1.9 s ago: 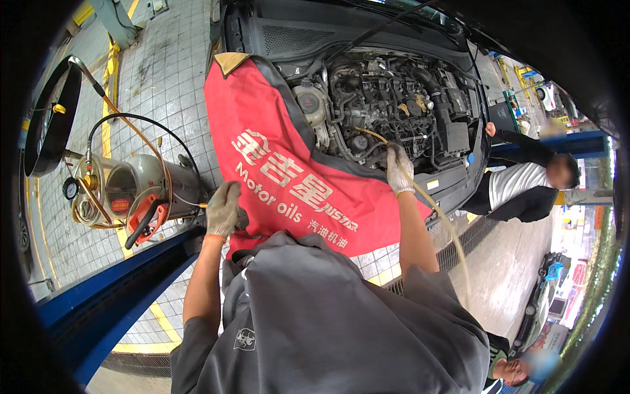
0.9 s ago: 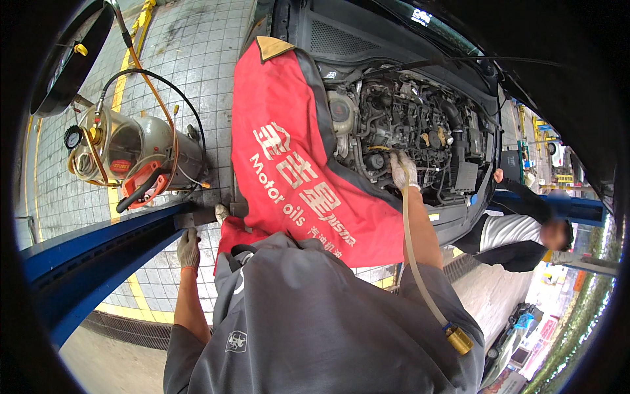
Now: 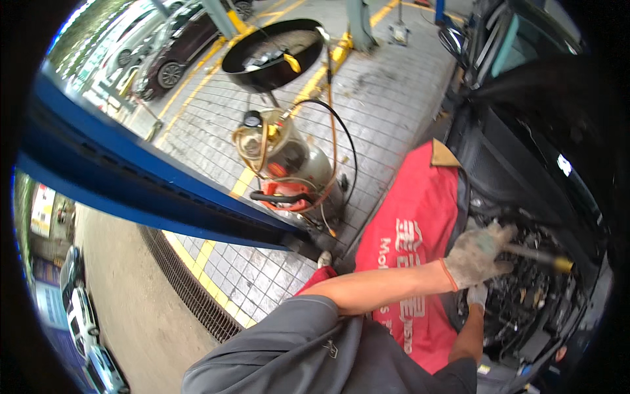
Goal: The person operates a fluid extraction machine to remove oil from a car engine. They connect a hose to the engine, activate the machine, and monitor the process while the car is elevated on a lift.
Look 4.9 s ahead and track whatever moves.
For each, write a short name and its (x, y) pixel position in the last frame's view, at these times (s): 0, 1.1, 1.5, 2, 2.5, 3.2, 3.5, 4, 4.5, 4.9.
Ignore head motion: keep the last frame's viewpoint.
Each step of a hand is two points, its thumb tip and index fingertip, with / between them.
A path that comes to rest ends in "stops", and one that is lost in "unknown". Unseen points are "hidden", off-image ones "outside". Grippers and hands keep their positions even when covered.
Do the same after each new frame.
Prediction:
translucent suction tube with brass connector: (514, 248) (509, 279) (494, 279) (494, 254) (499, 278) (508, 276) (506, 261) (505, 272) (502, 295) (508, 292)
left hand: (505, 266)/(511, 228) (514, 274)/(519, 267) (512, 283)/(507, 277) (510, 259)/(497, 257) (510, 278)/(511, 272) (513, 277)/(514, 270) (513, 262)/(507, 254) (507, 272)/(511, 265) (522, 293)/(521, 288) (515, 288)/(514, 283)
right hand: (472, 282)/(474, 279) (497, 279)/(498, 282) (473, 278)/(480, 274) (476, 267)/(478, 267) (488, 273)/(496, 271) (487, 272)/(496, 261) (482, 278)/(484, 278) (492, 282)/(498, 281) (484, 294)/(491, 292) (481, 297)/(488, 294)

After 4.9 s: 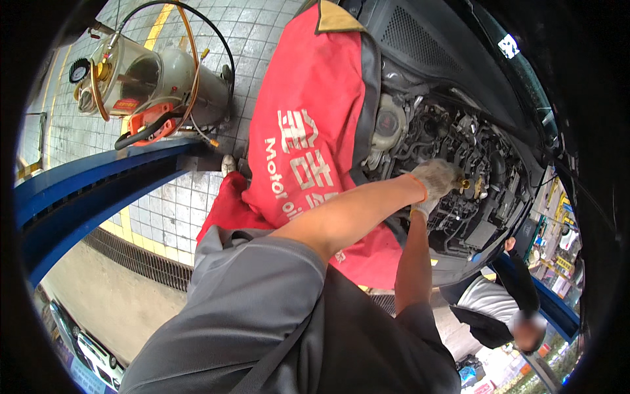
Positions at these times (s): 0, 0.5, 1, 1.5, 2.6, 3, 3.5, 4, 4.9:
translucent suction tube with brass connector: (445, 181) (458, 175) (449, 153) (445, 177) (419, 184) (414, 183) (422, 183) (431, 169) (422, 166)
amber oil extractor hose: (96, 93) (96, 93) (96, 93) (96, 93) (96, 93) (96, 93) (96, 93) (96, 93) (117, 106)
left hand: (456, 185)/(453, 178) (478, 190)/(469, 180) (453, 159)/(440, 154) (452, 180)/(444, 170) (379, 183)/(382, 169) (301, 179)/(305, 168) (235, 177)/(235, 170) (162, 167)/(164, 164) (91, 105)/(103, 97)
right hand: (412, 182)/(419, 177) (426, 164)/(437, 155) (406, 173)/(415, 165) (409, 178)/(420, 171) (414, 177)/(418, 174) (412, 176)/(410, 182) (431, 180)/(428, 180) (445, 164)/(438, 165) (384, 196)/(383, 191)

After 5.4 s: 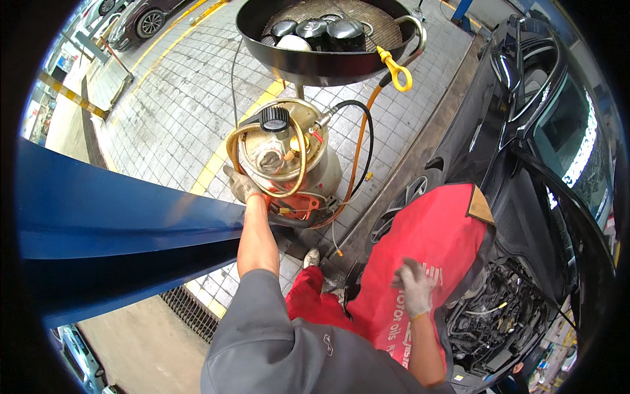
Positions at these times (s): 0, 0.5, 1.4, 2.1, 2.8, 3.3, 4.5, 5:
amber oil extractor hose: (264, 169) (271, 169) (273, 169) (261, 163) (279, 187) (267, 184) (284, 105) (313, 131)
left hand: (222, 169)/(243, 170) (239, 154)/(241, 160) (239, 146)/(229, 153) (238, 130)/(251, 126) (232, 141)/(239, 144) (251, 155)/(250, 153) (232, 130)/(222, 125) (198, 74)/(195, 82)
right hand: (405, 268)/(403, 261) (321, 224)/(324, 215) (288, 187)/(287, 183) (272, 173)/(272, 156) (311, 190)/(311, 180) (279, 191)/(271, 179) (290, 170)/(285, 167) (299, 225)/(296, 217)

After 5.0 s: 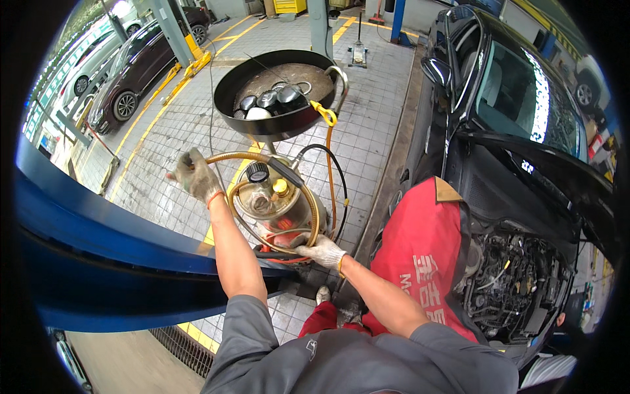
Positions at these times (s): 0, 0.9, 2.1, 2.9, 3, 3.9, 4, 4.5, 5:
amber oil extractor hose: (285, 172) (401, 293) (441, 271) (438, 291) (430, 293) (412, 304) (399, 300) (396, 291) (426, 287)
left hand: (195, 147)/(193, 154) (356, 227)/(354, 212) (429, 284)/(439, 266) (443, 288)/(448, 276) (442, 288)/(447, 275) (448, 298)/(451, 284) (464, 301)/(463, 288) (497, 292)/(490, 280) (494, 270)/(485, 269)
right hand: (296, 251)/(292, 246) (516, 304)/(510, 292) (517, 258)/(516, 257) (510, 272)/(517, 274) (507, 276)/(514, 274) (504, 293)/(509, 292) (503, 293)/(507, 293) (503, 272)/(493, 276) (498, 261)/(483, 263)

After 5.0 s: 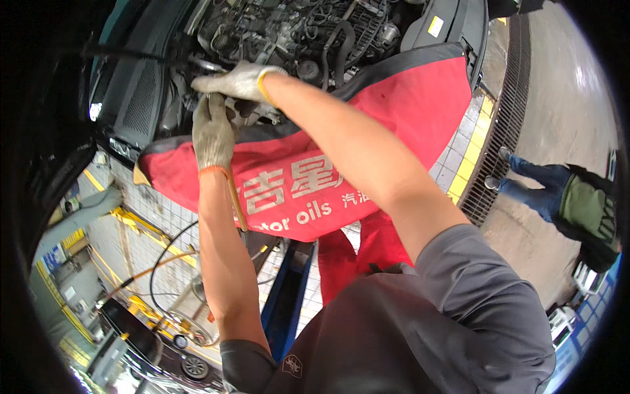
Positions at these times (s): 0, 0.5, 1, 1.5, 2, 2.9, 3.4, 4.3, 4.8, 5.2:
amber oil extractor hose: (239, 219) (246, 207) (258, 242) stops
left hand: (215, 91)/(225, 96) (225, 102)/(222, 99) (199, 178)/(197, 169) (166, 316)/(166, 316) (176, 305)/(176, 305) (173, 305)/(172, 309) (169, 319)/(169, 322) (190, 327)/(191, 337) (173, 304)/(173, 305) (175, 301)/(174, 301)
right hand: (198, 89)/(227, 87) (210, 95)/(252, 70) (282, 133)/(287, 132) (367, 152)/(368, 155) (357, 179)/(359, 175) (351, 175)/(352, 172) (358, 175)/(360, 171) (359, 178)/(360, 174) (353, 190)/(356, 189) (375, 198)/(377, 198)

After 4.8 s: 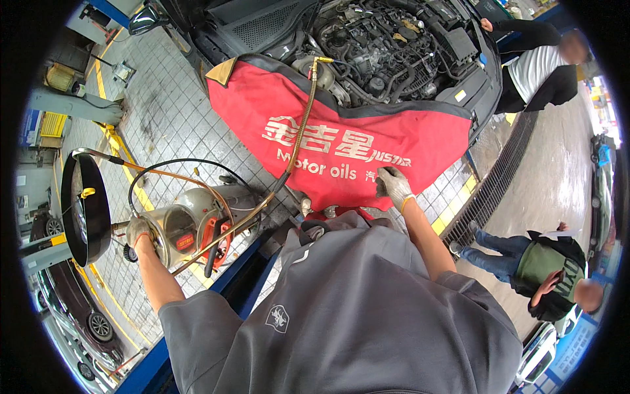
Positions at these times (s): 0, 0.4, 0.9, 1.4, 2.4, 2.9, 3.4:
right hand: (379, 168)/(378, 172) (388, 185)/(386, 189) (380, 183)/(379, 187) (383, 182)/(381, 187) (384, 191)/(384, 194) (382, 199)/(380, 201) (377, 200)/(376, 203)

